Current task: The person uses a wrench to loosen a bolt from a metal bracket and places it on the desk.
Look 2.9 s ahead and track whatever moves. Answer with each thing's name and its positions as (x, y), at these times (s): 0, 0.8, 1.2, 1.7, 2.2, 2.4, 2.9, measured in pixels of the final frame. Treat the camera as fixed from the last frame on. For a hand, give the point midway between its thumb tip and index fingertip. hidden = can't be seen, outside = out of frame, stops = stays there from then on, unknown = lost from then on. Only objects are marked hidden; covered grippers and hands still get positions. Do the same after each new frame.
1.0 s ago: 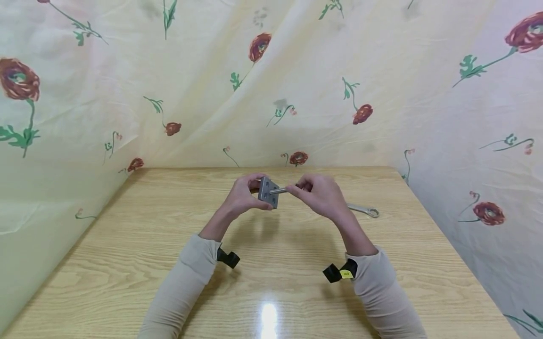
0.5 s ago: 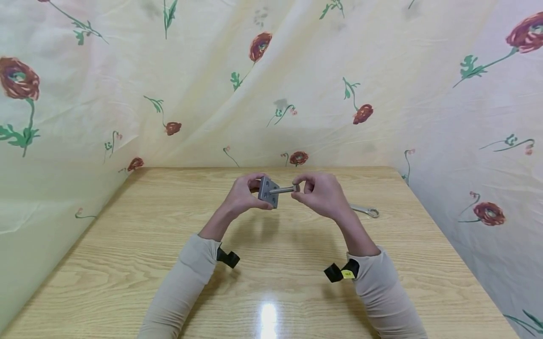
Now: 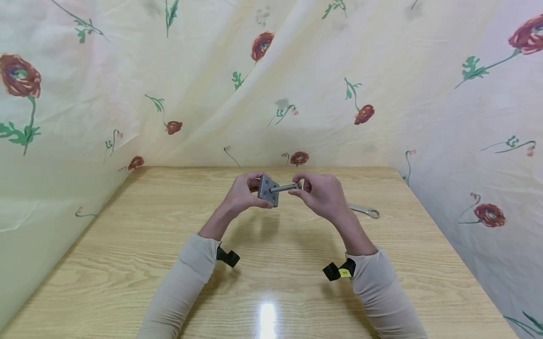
gray metal bracket with holes: (268, 190) (266, 188) (257, 182) (244, 187) (238, 195) stops
long steel bolt: (286, 187) (287, 187) (291, 180) (287, 185) (277, 195) (278, 197) (277, 201)
left hand: (281, 192) (278, 189) (268, 183) (254, 187) (247, 195) stops
right hand: (300, 188) (304, 188) (308, 183) (301, 188) (292, 197) (292, 198) (292, 202)

